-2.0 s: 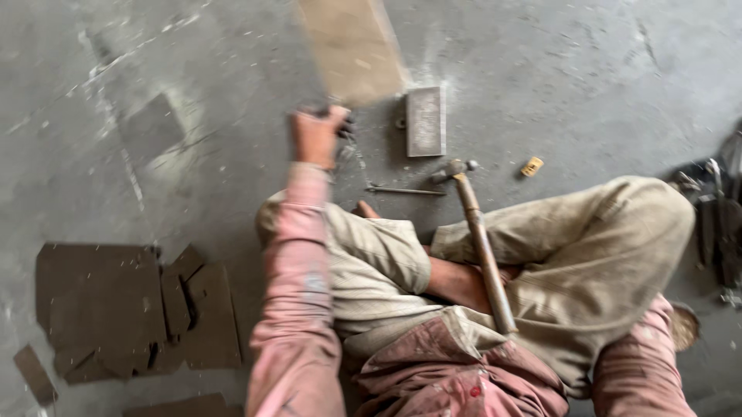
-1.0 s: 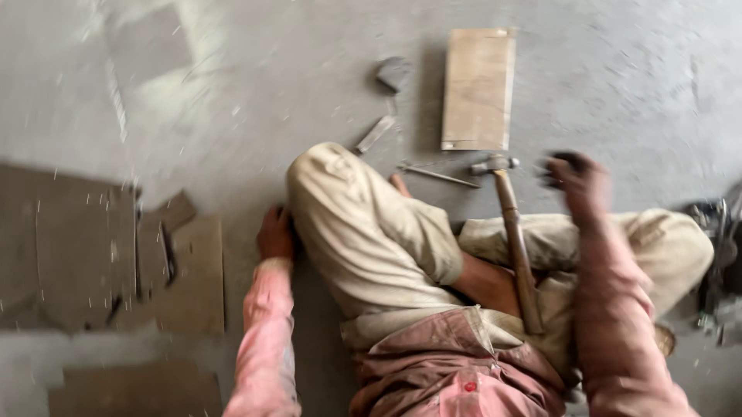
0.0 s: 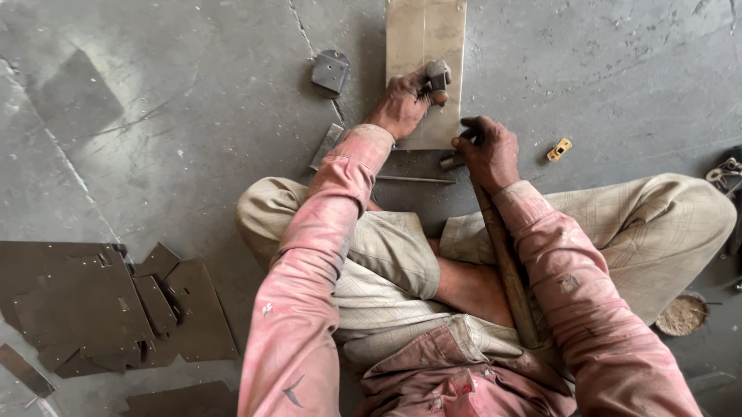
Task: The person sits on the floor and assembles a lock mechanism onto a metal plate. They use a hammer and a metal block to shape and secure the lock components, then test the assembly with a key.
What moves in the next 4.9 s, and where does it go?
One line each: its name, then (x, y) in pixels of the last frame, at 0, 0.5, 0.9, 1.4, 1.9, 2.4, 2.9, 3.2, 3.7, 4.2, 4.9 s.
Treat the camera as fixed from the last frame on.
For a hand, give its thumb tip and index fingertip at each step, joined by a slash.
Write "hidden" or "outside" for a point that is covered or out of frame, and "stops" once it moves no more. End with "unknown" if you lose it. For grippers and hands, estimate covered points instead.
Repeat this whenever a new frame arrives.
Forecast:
ball-peen hammer: (496, 237) (489, 222) (495, 228) (520, 222) (523, 236) (543, 192) (517, 190) (536, 215) (523, 212) (526, 195) (522, 217)
thick steel chisel: (437, 79) (437, 81) (436, 81) (443, 86) (440, 80) (442, 80) (438, 96) (376, 82) (413, 82) (422, 84) (334, 75)
small flat steel chisel: (327, 146) (327, 146) (327, 146) (327, 146) (327, 146) (327, 146) (327, 146) (327, 146) (327, 146) (327, 146) (327, 118)
left hand: (444, 94)/(447, 73) (441, 97)/(446, 76) (443, 97)/(445, 80) (451, 98)/(455, 80) (446, 96)/(447, 83) (448, 98)/(450, 79) (450, 96)/(446, 93) (386, 71)/(379, 73) (424, 90)/(418, 90) (434, 98)/(426, 78) (347, 88)/(339, 89)
right hand: (458, 138)/(465, 121) (483, 240)/(505, 193) (490, 236)/(487, 234) (521, 237)/(528, 220) (518, 245)/(517, 236) (543, 230)/(552, 213) (528, 212)/(537, 189) (529, 235)/(543, 228) (521, 235)/(533, 227) (532, 225)/(545, 206) (519, 212)/(523, 212)

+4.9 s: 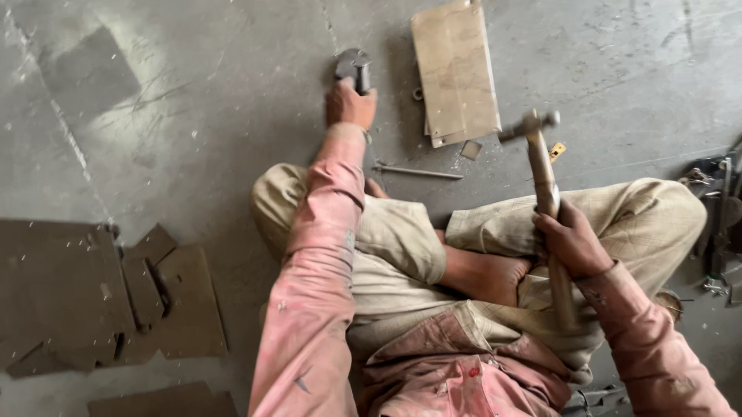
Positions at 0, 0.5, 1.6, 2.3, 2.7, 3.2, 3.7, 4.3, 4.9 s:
rectangular metal plate: (456, 73) (456, 73) (456, 73) (456, 73) (456, 73) (472, 68) outside (493, 7) outside
ball-peen hammer: (548, 211) (525, 228) (519, 232) outside (588, 77) (557, 118) (563, 102) stops
thick steel chisel: (362, 76) hidden (349, 192) outside (366, 89) (425, 125) (335, 92) (383, 84) (368, 58)
round tin of paste: (668, 306) (668, 306) (668, 306) hidden hidden hidden outside outside (678, 112)
small flat steel chisel: (354, 114) (356, 98) (344, 104) (344, 104) (344, 104) (344, 104) hidden hidden hidden
left hand: (372, 91)/(363, 91) (354, 116)/(352, 113) (345, 199)/(343, 186) outside/(32, 238) (386, 110)/(370, 111) (444, 132)/(432, 134) (357, 92)/(342, 96) (408, 79)/(398, 82) (394, 45)/(363, 67)
right hand: (533, 215)/(535, 216) (506, 114)/(517, 105) (501, 203)/(525, 179) (728, 17)/outside (566, 87)/(577, 86) (546, 136)/(552, 141) (701, 297)/outside (732, 286)/outside (639, 137)/(711, 104)

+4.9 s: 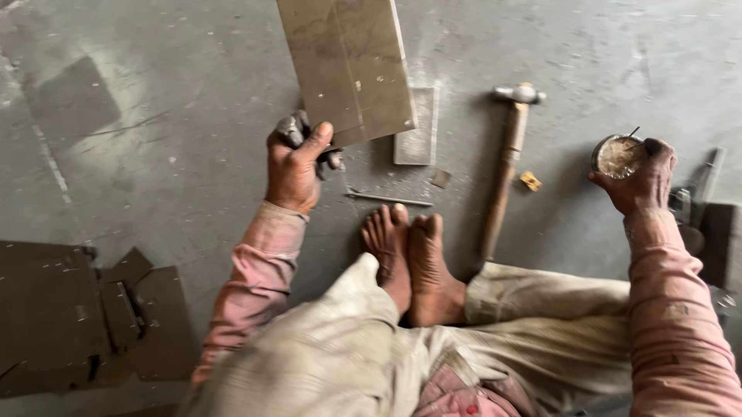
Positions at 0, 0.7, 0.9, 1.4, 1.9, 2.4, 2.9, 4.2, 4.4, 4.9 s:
rectangular metal plate: (345, 58) (276, 62) (276, 67) (274, 57) (283, 52) (311, 48) (306, 49) (324, 79) (323, 62) (346, 34)
thick steel chisel: (304, 137) (256, 144) (254, 145) (258, 147) (254, 170) (268, 145) (276, 127) (281, 147) (271, 134) (318, 127)
shiny flat steel block: (417, 127) (417, 127) (414, 117) (402, 110) outside outside outside stops
thick dark steel block: (721, 241) (721, 241) (721, 241) (721, 241) (721, 241) (737, 211) (690, 186) (440, 95) (440, 95) (424, 94)
round tin of paste: (619, 158) (611, 134) stops
thin pointed steel rod: (390, 198) (338, 184) (306, 158) stops
left hand: (327, 124)/(300, 144) (278, 127)/(278, 143) (279, 130)/(277, 146) (283, 131)/(278, 141) (280, 159)/(270, 161) (290, 134)/(275, 131) (299, 112)/(292, 116) (294, 117)/(283, 113) (298, 119)/(287, 116) (342, 117)/(331, 124)
right hand: (592, 176)/(654, 146) (386, 207)/(378, 181) (397, 157)/(388, 136) (386, 142)/(387, 106) (555, 5)/outside (701, 209)/outside (650, 155)/(680, 147) (727, 227)/(726, 227) outside (406, 129)/(443, 106)

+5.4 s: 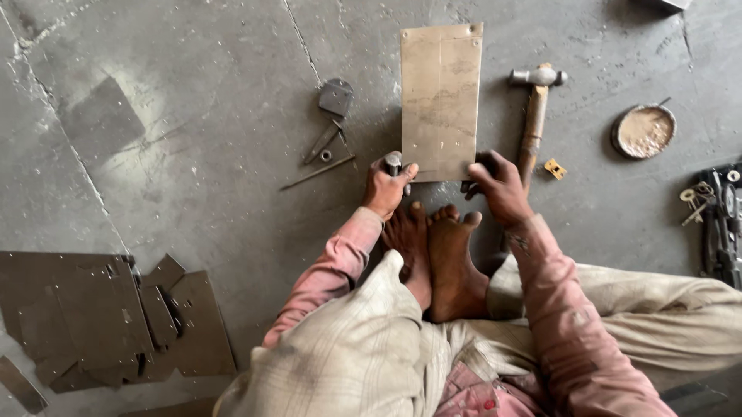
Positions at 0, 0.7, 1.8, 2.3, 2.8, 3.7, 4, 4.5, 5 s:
ball-peen hammer: (531, 139) (531, 139) (535, 145) (528, 177) (522, 176) (520, 174) (554, 143) (519, 155) (575, 138)
thick steel chisel: (394, 163) (348, 123) (416, 133) (421, 134) (421, 130) (424, 131) (427, 129) stops
left hand: (415, 166)/(405, 167) (353, 126)/(350, 117) (432, 142)/(422, 127) (437, 146)/(425, 130) (437, 144)/(425, 128) (440, 143)/(426, 128) (444, 144)/(429, 127) (442, 143)/(432, 126) (443, 142)/(431, 119)
right hand: (475, 167)/(468, 166) (450, 166)/(458, 166) (523, 181)/(524, 164) (538, 211)/(551, 212) (535, 218)/(551, 213) (537, 215)/(555, 207) (567, 212)/(582, 203) (550, 205)/(561, 188) (558, 208)/(578, 187)

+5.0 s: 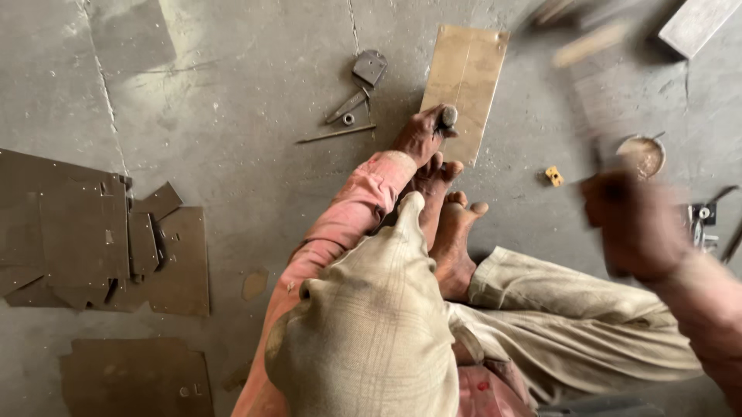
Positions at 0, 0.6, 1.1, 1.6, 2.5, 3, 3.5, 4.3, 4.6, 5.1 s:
ball-peen hammer: (605, 127) (622, 132) (657, 202) (587, 147) (528, 158) (520, 167) (672, 213) (545, 172) (564, 176) (664, 190)
thick steel chisel: (446, 118) (433, 115) (443, 123) (433, 119) (448, 121) (444, 124) (452, 123) (418, 98) (436, 105) (439, 105)
left hand: (458, 129)/(450, 105) (446, 124)/(438, 113) (452, 134)/(444, 116) (448, 127)/(438, 115) (457, 133)/(449, 107) (455, 129)/(451, 109) (458, 135)/(449, 114) (435, 101)/(431, 93) (447, 114)/(441, 98) (450, 116)/(446, 95)
right hand: (568, 198)/(587, 181) (583, 191)/(603, 178) (592, 200)/(608, 193) (566, 195)/(581, 187) (555, 197)/(567, 186) (537, 201)/(546, 189) (570, 203)/(584, 196) (541, 206)/(561, 199) (547, 212)/(561, 213) (617, 199)/(625, 195)

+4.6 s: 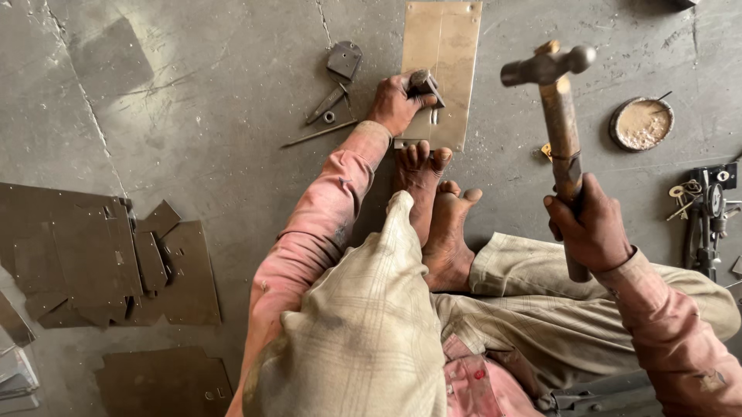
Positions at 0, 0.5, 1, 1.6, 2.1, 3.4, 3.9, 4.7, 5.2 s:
ball-peen hammer: (565, 156) (673, 173) (588, 91) (521, 137) (602, 126) (527, 147) (479, 95) (506, 96) (581, 100)
thick steel chisel: (424, 87) (427, 87) (433, 81) (440, 89) (425, 95) (448, 104) (395, 96) (441, 88) (454, 90)
left hand: (436, 96)/(429, 78) (440, 98)/(434, 75) (444, 95)/(441, 78) (449, 97)/(450, 75) (438, 108)/(433, 88) (443, 115)/(444, 93) (401, 88)/(392, 95) (458, 106)/(445, 81) (465, 110)/(455, 85)
right hand: (548, 198)/(563, 197) (620, 185)/(630, 179) (572, 156)/(589, 149) (538, 178)/(553, 177) (573, 188)/(585, 178) (541, 193)/(553, 191) (452, 133)/(466, 126) (484, 140)/(504, 132) (554, 164)/(579, 154)

